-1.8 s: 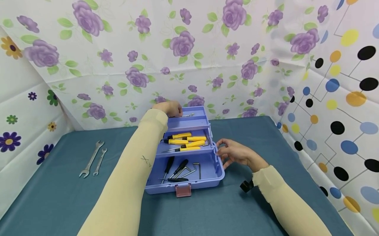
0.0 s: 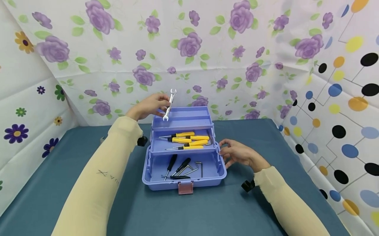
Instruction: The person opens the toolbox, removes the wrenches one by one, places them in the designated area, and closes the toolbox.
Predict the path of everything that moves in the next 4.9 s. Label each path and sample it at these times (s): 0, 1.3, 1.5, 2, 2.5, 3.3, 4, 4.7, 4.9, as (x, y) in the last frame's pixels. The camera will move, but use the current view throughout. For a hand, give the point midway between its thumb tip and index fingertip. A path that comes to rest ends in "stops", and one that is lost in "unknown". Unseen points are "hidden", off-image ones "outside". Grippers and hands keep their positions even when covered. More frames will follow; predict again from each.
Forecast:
small silver open-ended wrench: (169, 105) (136, 115) (132, 120) (119, 144) (115, 155) stops
left hand: (170, 104) (137, 113) (133, 117) (121, 140) (116, 151) (117, 152) (116, 154) stops

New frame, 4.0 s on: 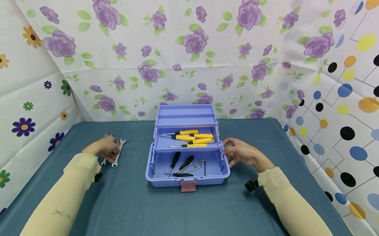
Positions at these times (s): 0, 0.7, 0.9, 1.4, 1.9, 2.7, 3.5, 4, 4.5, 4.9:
left hand: (120, 150) (120, 151) (120, 151) (119, 151) (121, 139) (144, 125) (147, 122) (148, 118) (153, 120) (154, 121)

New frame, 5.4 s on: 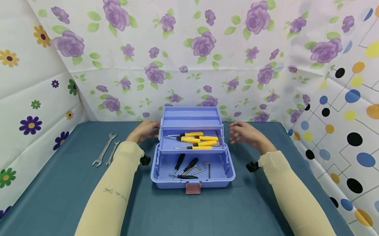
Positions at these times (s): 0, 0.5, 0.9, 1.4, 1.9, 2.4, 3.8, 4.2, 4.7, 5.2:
left hand: (160, 123) (160, 123) (160, 123) (160, 121) (158, 115) (157, 111) (155, 110) (153, 113) (157, 111) (155, 109)
right hand: (226, 127) (218, 127) (217, 125) (219, 122) (218, 117) (220, 113) (224, 111) (225, 115) (225, 115) (225, 111)

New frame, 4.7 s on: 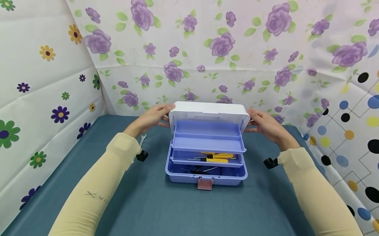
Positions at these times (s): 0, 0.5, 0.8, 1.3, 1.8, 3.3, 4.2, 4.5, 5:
purple toolbox with white lid and pink handle: (207, 144) (207, 145) (208, 145) (208, 147) (208, 150) (208, 157) stops
left hand: (174, 108) (173, 106) (172, 108) (171, 111) (171, 118) (171, 154) (171, 160) stops
right hand: (240, 115) (241, 111) (241, 112) (242, 116) (243, 123) (241, 158) (239, 164) (239, 162) (239, 159)

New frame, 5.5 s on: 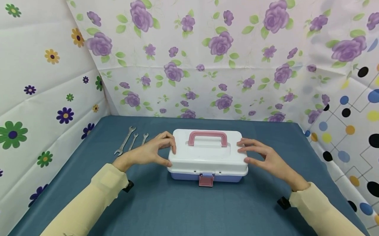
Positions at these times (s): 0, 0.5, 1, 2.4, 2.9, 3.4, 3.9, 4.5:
left hand: (172, 158) (172, 158) (179, 161) (210, 189) (209, 187) (209, 190) (210, 191) (211, 179)
right hand: (239, 155) (234, 161) stops

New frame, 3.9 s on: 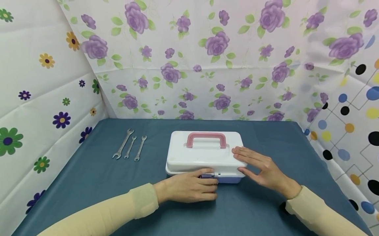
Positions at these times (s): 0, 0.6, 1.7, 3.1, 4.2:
left hand: (209, 193) (209, 181) (208, 180) (206, 182) (206, 186)

